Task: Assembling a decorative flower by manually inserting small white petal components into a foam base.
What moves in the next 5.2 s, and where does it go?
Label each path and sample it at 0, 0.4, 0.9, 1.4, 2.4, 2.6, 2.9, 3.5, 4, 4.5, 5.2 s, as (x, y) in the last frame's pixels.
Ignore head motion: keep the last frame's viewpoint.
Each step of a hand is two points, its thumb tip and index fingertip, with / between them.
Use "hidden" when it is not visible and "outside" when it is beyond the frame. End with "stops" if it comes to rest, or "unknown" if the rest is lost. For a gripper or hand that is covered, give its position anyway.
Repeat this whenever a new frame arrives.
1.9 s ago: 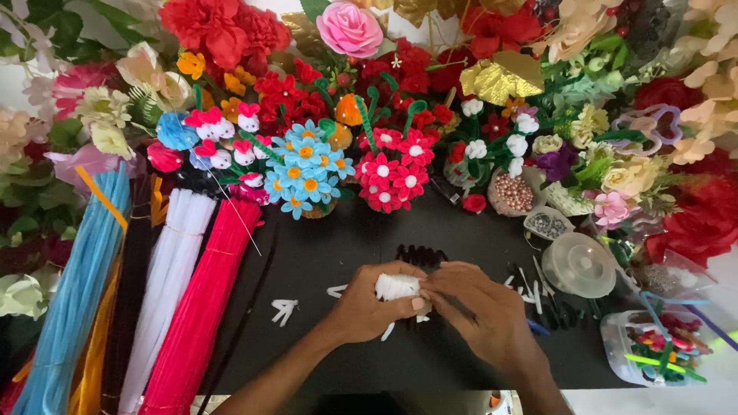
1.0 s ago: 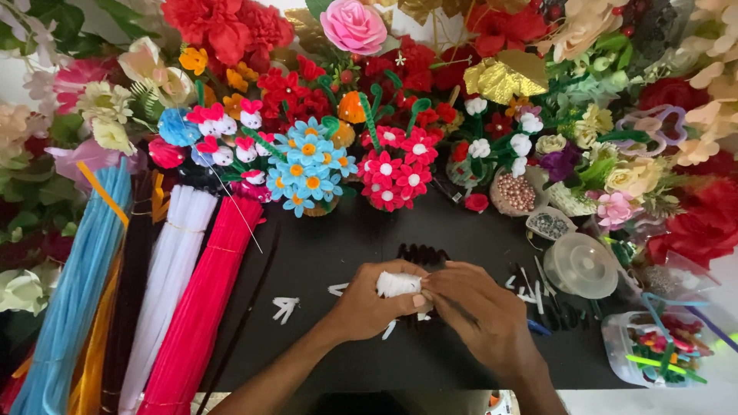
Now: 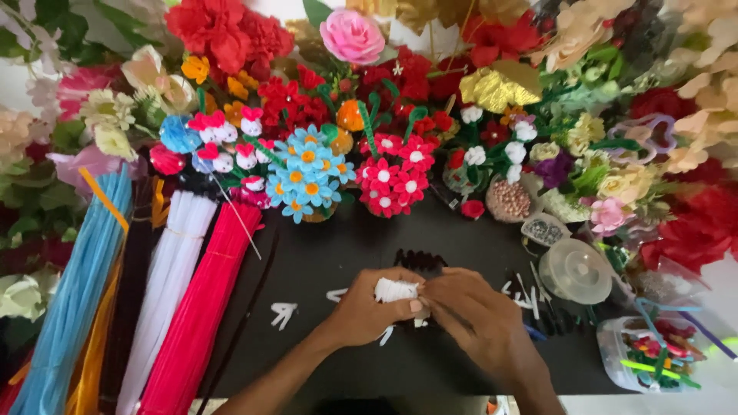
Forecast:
white and brown pipe-cleaner flower base: (397, 292) (397, 293) (398, 295) (399, 295) (401, 295) (386, 270) (382, 265) (399, 285) (396, 276) (387, 264) (388, 267)
left hand: (422, 302)/(426, 296) (423, 304)/(426, 293) (424, 307)/(427, 294) (425, 308)/(426, 293) (425, 306)/(427, 287) (405, 274)/(404, 257) (399, 265)/(398, 250) (404, 274)/(417, 262) (409, 282)/(413, 261) (405, 273)/(401, 245) (407, 277)/(401, 247)
right hand: (431, 308)/(423, 292) (431, 307)/(423, 289) (430, 308)/(423, 293) (429, 307)/(422, 292) (424, 291)/(415, 295) (416, 290)/(416, 281) (402, 294)/(400, 285) (421, 287)/(420, 280) (424, 284)/(419, 270) (414, 288)/(417, 273) (422, 279)/(413, 272)

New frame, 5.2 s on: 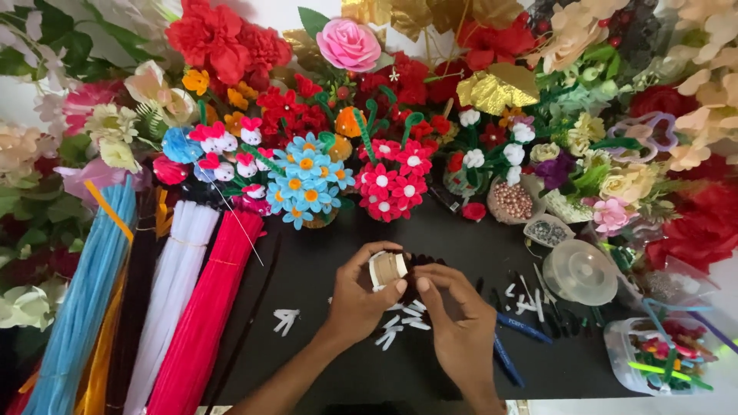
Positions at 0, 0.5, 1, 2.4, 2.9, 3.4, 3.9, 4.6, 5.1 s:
white and brown pipe-cleaner flower base: (387, 271) (388, 272) (392, 275) (400, 281) (398, 285) (402, 287) stops
left hand: (407, 281)/(401, 251) (407, 282)/(402, 254) (413, 287)/(405, 256) (425, 305)/(414, 251) (414, 311)/(419, 257) (431, 318)/(410, 271) (387, 263)/(417, 278) (420, 318)/(424, 280) (414, 316)/(424, 287)
right hand: (421, 283)/(412, 276) (414, 295)/(414, 277) (418, 286)/(410, 283) (427, 284)/(421, 293) (412, 301)/(413, 277) (453, 273)/(451, 272) (408, 313)/(410, 272) (415, 322)/(424, 286) (429, 306)/(424, 300)

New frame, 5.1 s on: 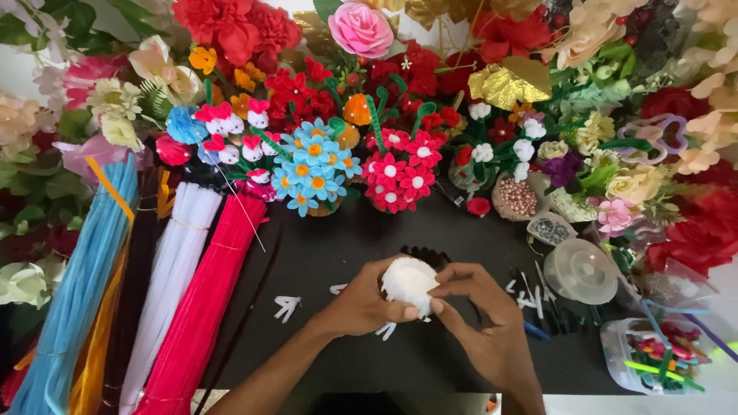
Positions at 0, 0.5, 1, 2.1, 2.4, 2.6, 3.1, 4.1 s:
white and brown pipe-cleaner flower base: (408, 285) (409, 283) (408, 284) (395, 259) (387, 258) (387, 260) (384, 253) (384, 253)
small white pipe-cleaner petal piece: hidden hidden hidden (416, 298) (416, 298) (414, 299) (436, 273) (405, 268)
left hand: (420, 309)/(429, 281) (417, 299)/(427, 282) (420, 304)/(426, 282) (416, 290)/(406, 238) (400, 286)/(389, 236) (399, 290)/(389, 235) (416, 290)/(402, 234) (408, 262)/(410, 265)
right hand: (435, 300)/(430, 294) (435, 297)/(429, 294) (435, 297)/(429, 293) (433, 270)/(428, 251) (428, 304)/(424, 289) (425, 305)/(422, 298) (442, 283)/(438, 280) (414, 287)/(415, 273)

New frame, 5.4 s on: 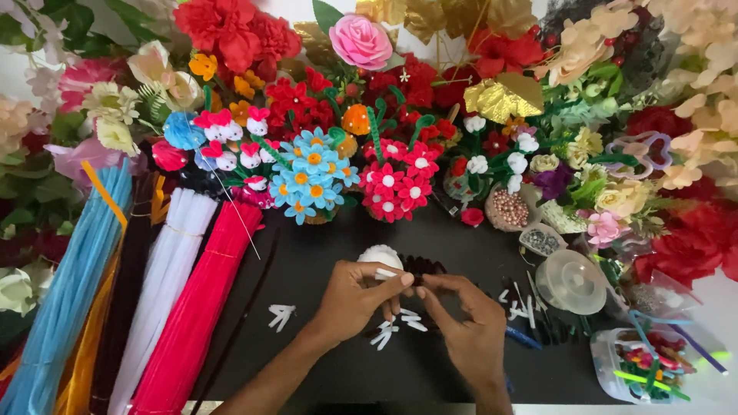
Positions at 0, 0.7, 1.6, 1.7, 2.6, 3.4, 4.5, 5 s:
white and brown pipe-cleaner flower base: (379, 262) (379, 262) (379, 262) (379, 262) (379, 262) (379, 262) (386, 270) (401, 266)
small white pipe-cleaner petal piece: (391, 276) (391, 274) (395, 279) (396, 280) (415, 288) (413, 320) (442, 297) (429, 279)
left hand: (410, 278)/(411, 293) (413, 275)/(412, 295) (415, 282)/(416, 298) (417, 283)/(417, 296) (411, 282)/(414, 297) (416, 320)/(416, 328) (407, 307)/(374, 226) (416, 293)/(414, 251)
right hand: (423, 292)/(424, 279) (424, 286)/(419, 289) (430, 285)/(423, 285) (430, 287)/(424, 288) (428, 298)/(421, 287) (421, 332)/(414, 315) (452, 309)/(453, 302) (439, 292)/(440, 286)

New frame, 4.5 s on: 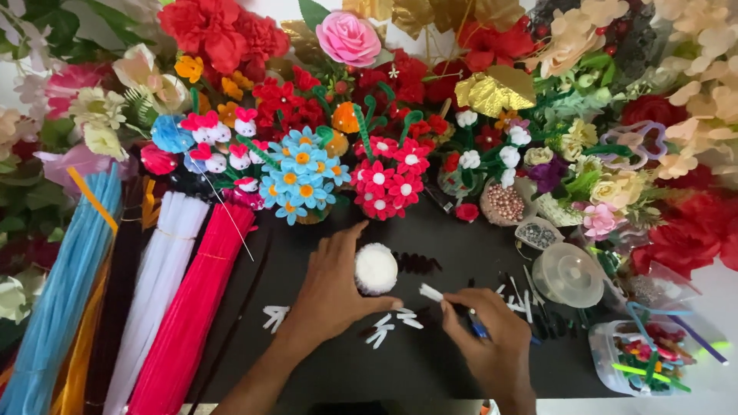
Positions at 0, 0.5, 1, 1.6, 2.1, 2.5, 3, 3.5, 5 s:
white and brown pipe-cleaner flower base: (375, 269) (388, 265) (386, 270) (377, 270) (385, 293) stops
small white pipe-cleaner petal piece: (432, 294) (418, 277) (411, 279) (400, 273) hidden hidden hidden hidden hidden
left hand: (400, 305)/(365, 224) (406, 290)/(404, 249) (406, 283)/(403, 251) (400, 278)/(399, 255) (410, 313)/(414, 289) (412, 316)/(413, 297) (413, 321)/(412, 291) (413, 318)/(413, 290) (412, 312)/(412, 286)
right hand: (445, 306)/(445, 299) (430, 289)/(432, 283) (410, 293)/(417, 286) (396, 300)/(405, 286) (410, 305)/(401, 292) (405, 299)/(403, 302) (405, 292)/(402, 296) (409, 291)/(403, 295) (409, 308)/(407, 292)

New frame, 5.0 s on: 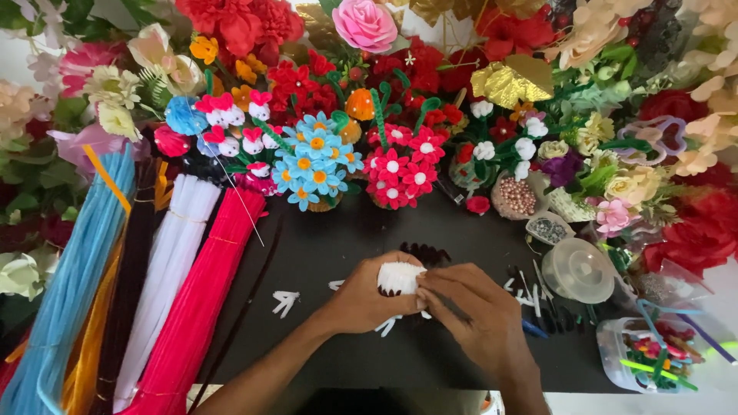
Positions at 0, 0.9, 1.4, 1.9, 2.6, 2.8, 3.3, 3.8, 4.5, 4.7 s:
white and brown pipe-cleaner flower base: (400, 280) (401, 285) (403, 286) (400, 282) (397, 280) (401, 289) (390, 256) (385, 252) (400, 265) (394, 262)
left hand: (424, 302)/(424, 276) (424, 309)/(422, 279) (425, 309)/(423, 277) (423, 305)/(422, 277) (422, 301)/(421, 275) (426, 315)/(422, 284) (408, 269)/(404, 243) (404, 262)/(397, 233) (414, 277)/(415, 256) (407, 277)/(404, 252)
right hand: (423, 297)/(421, 281) (419, 295)/(413, 283) (428, 282)/(415, 288) (423, 283)/(414, 279) (422, 291)/(416, 275) (421, 292)/(411, 290) (416, 285)/(417, 269) (403, 281)/(405, 271) (422, 285)/(420, 276) (422, 279)/(415, 271)

